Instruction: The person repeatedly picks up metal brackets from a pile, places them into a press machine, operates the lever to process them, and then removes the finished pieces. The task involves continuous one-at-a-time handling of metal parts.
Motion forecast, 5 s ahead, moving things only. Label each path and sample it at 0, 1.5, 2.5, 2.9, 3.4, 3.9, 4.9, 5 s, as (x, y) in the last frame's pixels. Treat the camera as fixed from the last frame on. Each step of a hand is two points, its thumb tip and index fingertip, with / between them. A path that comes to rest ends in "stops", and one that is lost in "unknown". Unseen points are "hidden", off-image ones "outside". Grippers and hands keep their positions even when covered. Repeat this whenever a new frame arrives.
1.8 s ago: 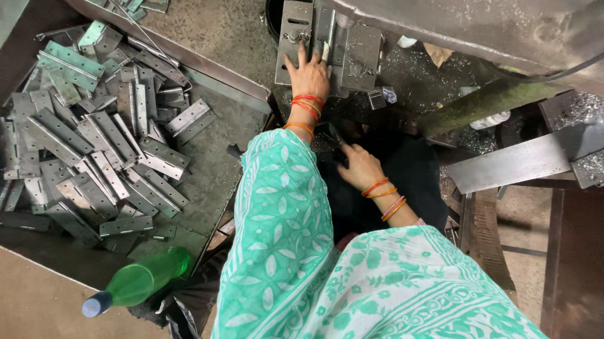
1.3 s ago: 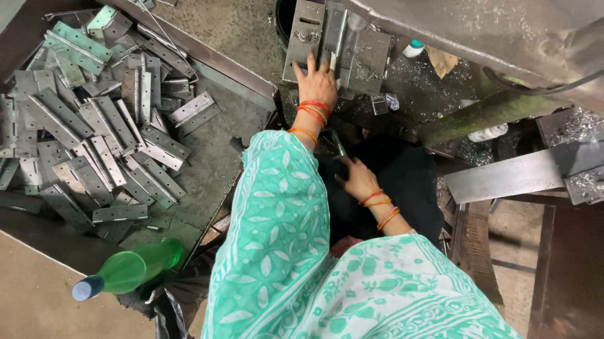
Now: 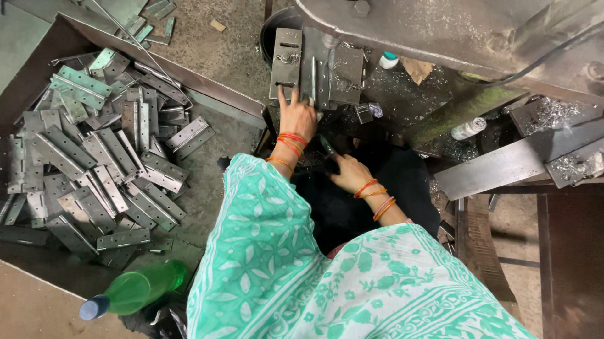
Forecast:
steel hinge: (314, 80) (318, 84) (317, 73) (317, 70) (316, 62) (318, 58) (322, 52) (322, 48)
metal crank lever with black grip: (332, 163) (350, 176) (339, 165) (338, 174) (340, 156) (339, 173) (342, 158) (340, 159)
left hand: (312, 115)/(307, 115) (304, 96)/(303, 83) (318, 107)/(315, 94) (321, 104)/(316, 89) (321, 88)/(315, 79) (320, 87)/(317, 80) (323, 77)/(320, 70) (323, 71)/(318, 64)
right hand: (329, 176)/(328, 157) (327, 124)/(320, 108) (334, 176)/(336, 153) (332, 185)/(330, 168) (339, 166)/(340, 148) (334, 183)/(332, 164) (342, 169)/(342, 152) (341, 169)/(340, 152)

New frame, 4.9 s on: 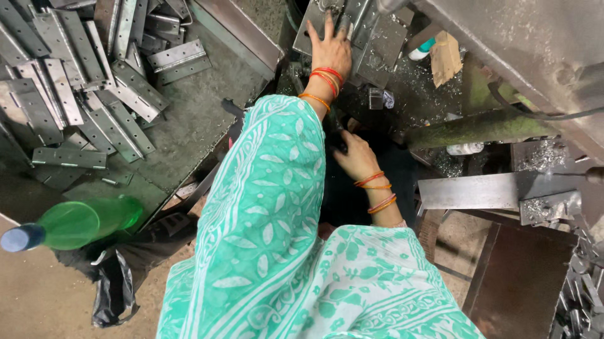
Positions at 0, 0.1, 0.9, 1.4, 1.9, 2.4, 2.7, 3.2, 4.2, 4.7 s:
steel hinge: hidden hidden hidden hidden hidden (102, 91) (146, 85) (205, 73) (329, 49) (344, 36)
metal crank lever with black grip: (340, 142) (337, 143) (336, 151) (340, 144) (345, 136) (342, 136) (334, 140) (326, 140) (330, 143) (332, 145)
left hand: (347, 48)/(344, 39) (349, 41)/(345, 30) (351, 31)/(352, 13) (353, 31)/(350, 19) (279, 15)/(272, 6) (157, 86)/(104, 81) (170, 100)/(137, 87) (212, 119)/(196, 89) (324, 101)/(330, 65) (325, 81)/(351, 57)
right hand: (335, 153)/(340, 135) (334, 153)/(339, 135) (328, 160)/(334, 139) (325, 160)/(330, 141) (340, 141)/(343, 125) (336, 141)/(339, 126) (327, 147)/(331, 132) (318, 148)/(322, 133) (321, 153)/(329, 134) (325, 154)/(333, 133)

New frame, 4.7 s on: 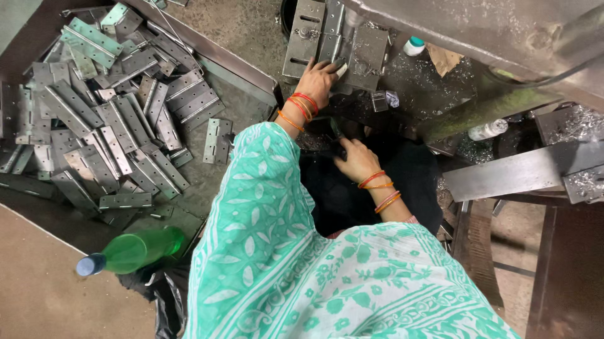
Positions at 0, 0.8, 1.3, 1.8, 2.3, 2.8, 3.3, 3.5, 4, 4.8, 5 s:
steel hinge: (334, 50) (339, 38) (339, 37) (344, 30) (345, 27) (347, 24) (340, 35) (340, 32) (339, 44) (351, 70) (374, 67)
metal crank lever with black grip: (341, 150) (344, 142) (341, 157) (340, 163) (344, 144) (341, 163) (342, 145) (343, 146) (343, 145) (352, 134) (360, 152)
left hand: (326, 93)/(345, 66) (334, 69)/(331, 55) (333, 67)/(332, 58) (339, 54)/(337, 51) (339, 56)/(335, 40) (344, 52)/(338, 35) (333, 96)/(328, 92) (339, 72)/(332, 57) (336, 81)/(330, 71) (341, 81)/(342, 67) (358, 82)/(363, 66)
right hand: (337, 160)/(342, 140) (344, 154)/(347, 135) (338, 169)/(339, 148) (335, 172)/(334, 154) (345, 156)/(347, 137) (336, 172)/(337, 153) (341, 154)/(345, 137) (341, 155)/(347, 136) (342, 155)/(347, 137) (355, 132)/(363, 109) (380, 102)/(392, 82)

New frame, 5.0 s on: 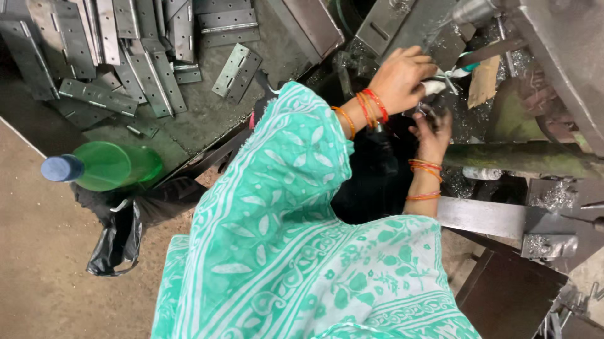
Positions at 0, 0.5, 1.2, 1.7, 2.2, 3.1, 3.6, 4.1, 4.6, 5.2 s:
steel hinge: (442, 81) (432, 82) (414, 47) (420, 32) (418, 38) (395, 58) (403, 50) (405, 43) (413, 37) (423, 28)
metal crank lever with black grip: (385, 157) (385, 157) (388, 147) (390, 140) (369, 156) (352, 157) (360, 149) (364, 150) (352, 158) (360, 162)
left hand: (418, 88)/(430, 75) (417, 51)/(418, 34) (420, 88)/(415, 69) (418, 63)/(411, 47) (402, 67)/(407, 52) (369, 72)/(376, 52) (375, 69)/(374, 55) (375, 68)/(377, 55) (390, 59)/(387, 53) (404, 48)/(405, 38)
right hand: (417, 114)/(436, 101) (441, 108)/(448, 104) (409, 91)/(419, 82) (388, 149)/(397, 125) (359, 156)/(370, 134) (335, 161)/(345, 145) (343, 157)/(354, 140) (350, 156)/(359, 140) (339, 162)/(347, 146) (343, 161)/(353, 145)

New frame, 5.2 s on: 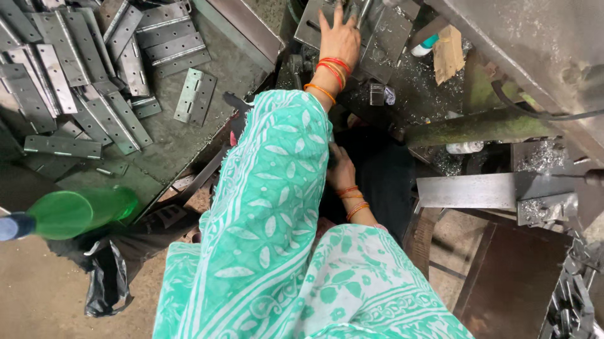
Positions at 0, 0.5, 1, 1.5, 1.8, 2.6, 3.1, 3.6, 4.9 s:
steel hinge: (195, 97) (195, 97) (195, 97) (193, 87) (201, 95) (227, 44) (341, 42) (350, 31) (348, 32)
metal crank lever with black grip: (332, 158) (339, 137) (318, 154) (323, 136) (323, 136) (329, 140) (330, 141) (331, 141) (326, 142)
left hand: (354, 38)/(353, 28) (351, 39)/(349, 25) (350, 42)/(343, 22) (205, 84)/(186, 67) (206, 106)/(179, 80) (222, 48)/(212, 28) (320, 84)/(336, 63) (332, 69)/(351, 54) (323, 75)/(346, 60)
right hand: (319, 161)/(326, 143) (336, 146)/(343, 127) (312, 162)/(317, 143) (315, 145)/(321, 127) (316, 143)/(322, 126) (321, 147)/(327, 131) (324, 151)/(333, 129) (324, 153)/(332, 133) (320, 153)/(327, 132)

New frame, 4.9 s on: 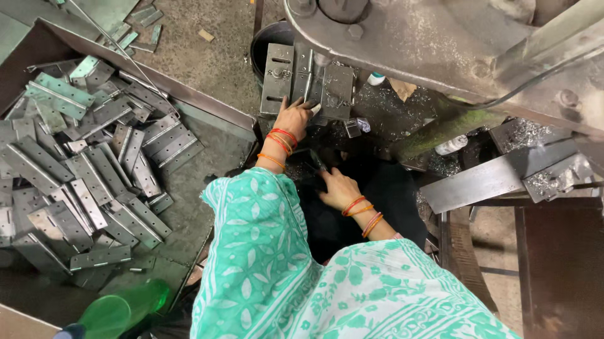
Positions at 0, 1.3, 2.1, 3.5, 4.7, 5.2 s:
steel hinge: (307, 89) (309, 77) (313, 76) (304, 108) (320, 109) (309, 93)
metal crank lever with black grip: (322, 182) (328, 182) (328, 181) (320, 179) (342, 188) (327, 162)
left hand: (300, 127)/(316, 109) (308, 103)/(306, 97) (312, 101)/(307, 93) (301, 131)/(299, 118) (300, 103)/(290, 87) (304, 121)/(305, 102)
right hand: (320, 194)/(321, 173) (325, 191)/(325, 174) (327, 190)/(327, 173) (314, 190)/(317, 169) (341, 134)/(341, 125) (323, 172)/(322, 149)

